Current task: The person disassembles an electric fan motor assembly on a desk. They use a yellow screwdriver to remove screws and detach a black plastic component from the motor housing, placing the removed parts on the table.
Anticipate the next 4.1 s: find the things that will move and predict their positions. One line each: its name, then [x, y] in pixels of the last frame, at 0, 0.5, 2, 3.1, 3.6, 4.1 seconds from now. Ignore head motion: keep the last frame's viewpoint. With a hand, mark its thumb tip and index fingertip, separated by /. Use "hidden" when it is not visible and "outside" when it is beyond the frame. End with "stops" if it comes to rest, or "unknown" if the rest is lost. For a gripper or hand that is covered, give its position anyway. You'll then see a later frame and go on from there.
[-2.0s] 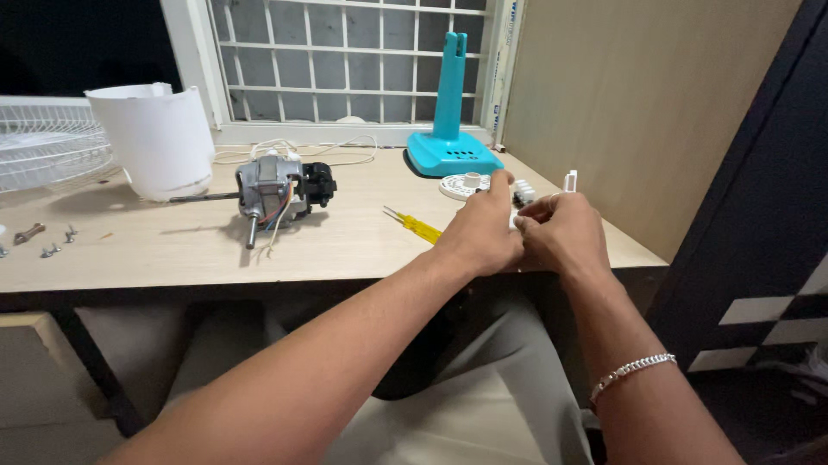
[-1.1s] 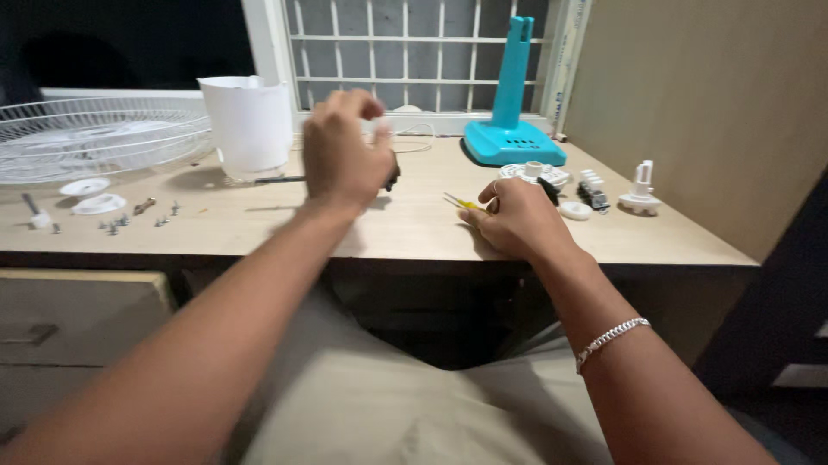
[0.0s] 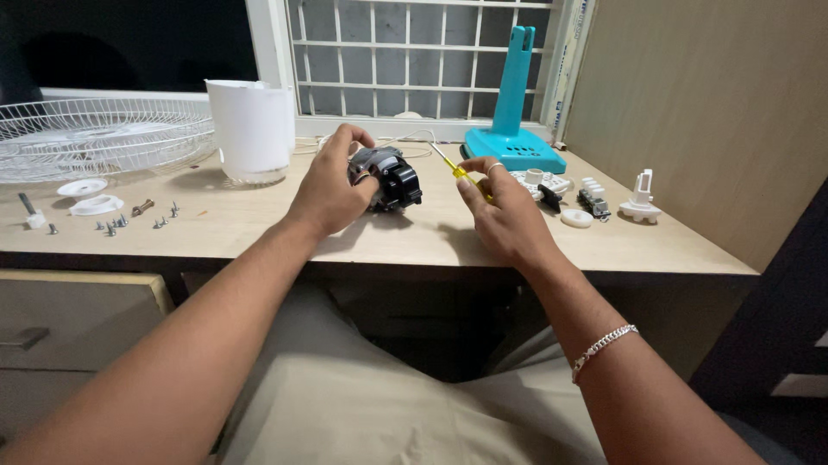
yellow screwdriver: [459, 173] [467, 172] [419, 184] [407, 180] [417, 177] [422, 183]
left hand: [369, 184]/[366, 153] [374, 192]/[376, 180] [380, 182]/[374, 176] [383, 198]/[373, 181] stops
right hand: [457, 182]/[464, 169] [470, 172]/[471, 166] [413, 184]/[416, 174] [407, 165]/[424, 179] [410, 178]/[417, 171] [412, 170]/[426, 182]

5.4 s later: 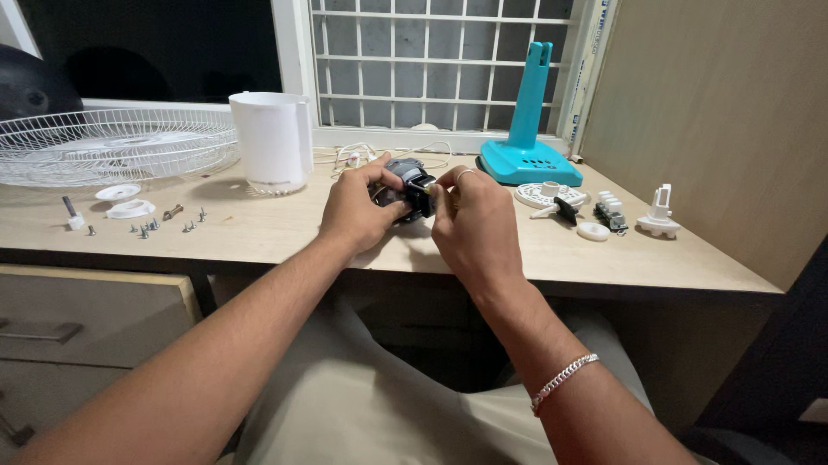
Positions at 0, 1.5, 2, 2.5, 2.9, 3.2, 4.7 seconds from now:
yellow screwdriver: [437, 189] [451, 203] [451, 206] [452, 206] [448, 201] [451, 202] [452, 188]
right hand: [432, 184]/[441, 187] [442, 192]/[448, 194] [442, 194]/[447, 196] [440, 195]/[448, 194] [429, 197]/[453, 184] [431, 196]/[453, 187] [450, 192]/[456, 179]

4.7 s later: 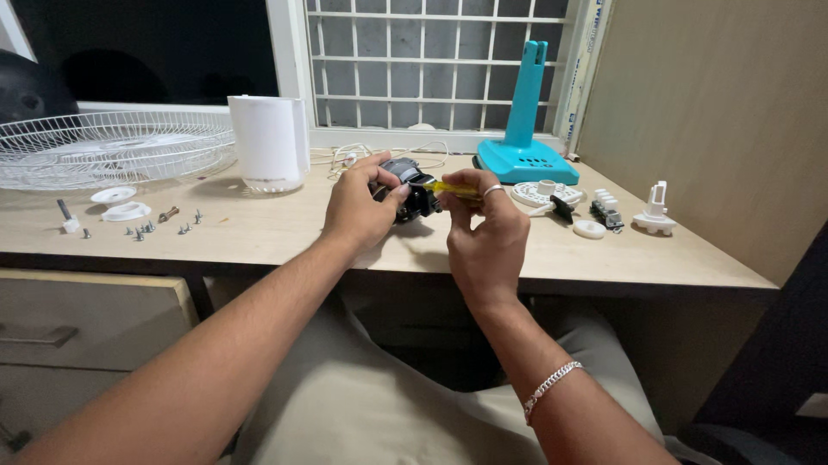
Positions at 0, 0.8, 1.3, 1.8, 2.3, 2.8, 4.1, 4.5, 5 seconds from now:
right hand: [445, 192]/[450, 178] [449, 191]/[463, 161] [452, 185]/[471, 150] [455, 185]/[467, 153] [459, 181]/[473, 155] [460, 183]/[472, 153] [455, 175]/[465, 142] [450, 183]/[461, 151] [471, 184]/[475, 162]

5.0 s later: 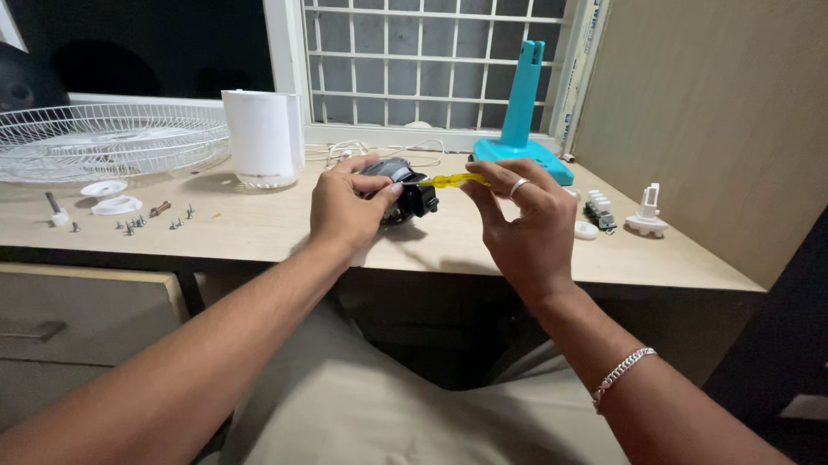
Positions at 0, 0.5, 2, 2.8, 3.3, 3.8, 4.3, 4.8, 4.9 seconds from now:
yellow screwdriver: [444, 181] [450, 182] [452, 182] [450, 177] [450, 174] [448, 181] [449, 181] [456, 173] [463, 165]
left hand: [397, 190]/[395, 181] [398, 194]/[397, 185] [404, 197]/[400, 177] [406, 195]/[409, 184] [406, 195]/[409, 186] [406, 194]/[408, 183] [408, 196]/[409, 183] [408, 193]/[416, 177] [407, 194]/[416, 180]
right hand: [466, 183]/[470, 160] [466, 182]/[467, 172] [444, 194]/[457, 168] [439, 187]/[455, 162] [439, 181]/[448, 162] [447, 187]/[448, 156] [450, 188]/[452, 157] [464, 176]/[468, 153] [474, 163]/[489, 146]

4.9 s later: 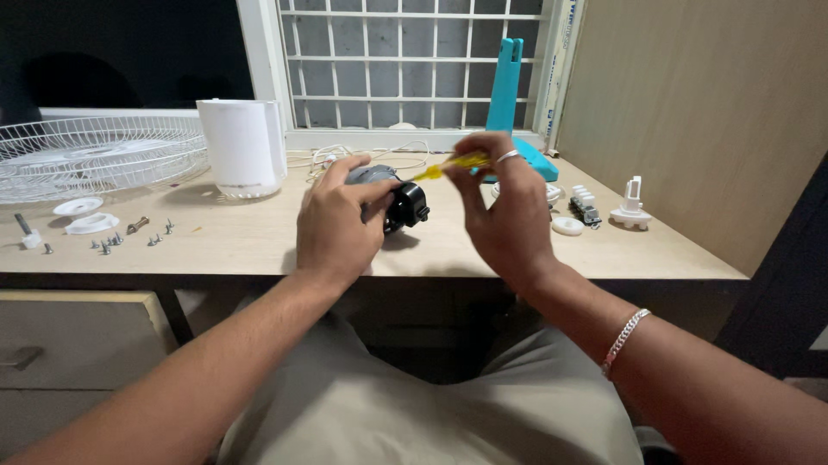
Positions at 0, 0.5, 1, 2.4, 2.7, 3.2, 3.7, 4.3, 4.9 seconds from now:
yellow screwdriver: [441, 169] [443, 174] [432, 187] stops
left hand: [388, 200]/[397, 186] [393, 199]/[395, 195] [384, 200]/[392, 194] [377, 205]/[384, 197] [379, 205]/[385, 193] stops
right hand: [452, 166]/[465, 149] [457, 184]/[471, 183] [448, 190]/[449, 185] [444, 194]/[446, 190] stops

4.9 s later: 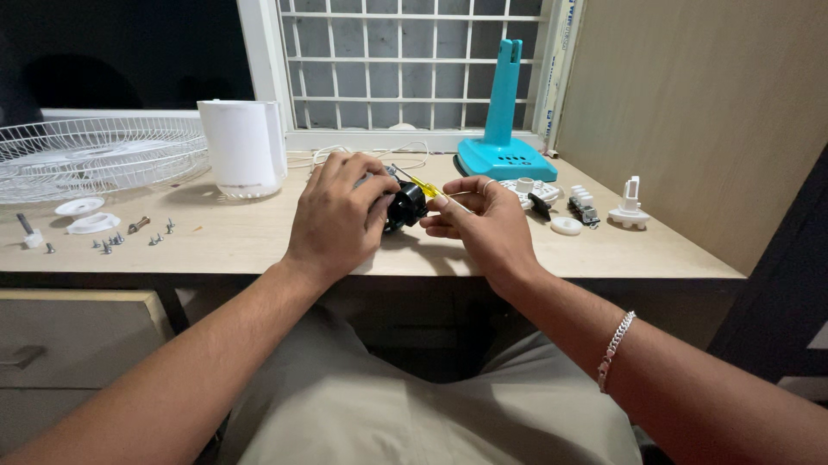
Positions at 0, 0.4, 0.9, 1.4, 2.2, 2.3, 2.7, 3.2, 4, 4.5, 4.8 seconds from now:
fan motor with black gearbox: [397, 201] [398, 202] [398, 201] [392, 198] [381, 199] stops
yellow screwdriver: [428, 190] [428, 189] [427, 190] [424, 190] [415, 164] [419, 157] [348, 169] [272, 186] [277, 187] [387, 166] [464, 169]
small metal screw: hidden hidden hidden hidden [356, 204] [342, 201] [306, 214] [136, 223] [148, 244] stops
left hand: [389, 199]/[389, 191] [387, 198]/[387, 192] [392, 198]/[390, 192] [382, 201]/[385, 192] [370, 194]/[367, 191] [365, 197]/[359, 191] [299, 208]/[295, 205] [137, 238]/[128, 232] [148, 244]/[136, 240] [325, 197]/[302, 184] [356, 226]/[337, 191]
right hand: [441, 195]/[445, 191] [441, 195]/[445, 191] [441, 194]/[445, 190] [438, 196]/[443, 190] [434, 167]/[418, 177] [432, 159]/[416, 172] [320, 175]/[330, 214] [270, 195]/[270, 221] [276, 197]/[276, 223] [384, 175]/[379, 185] [448, 165]/[443, 186]

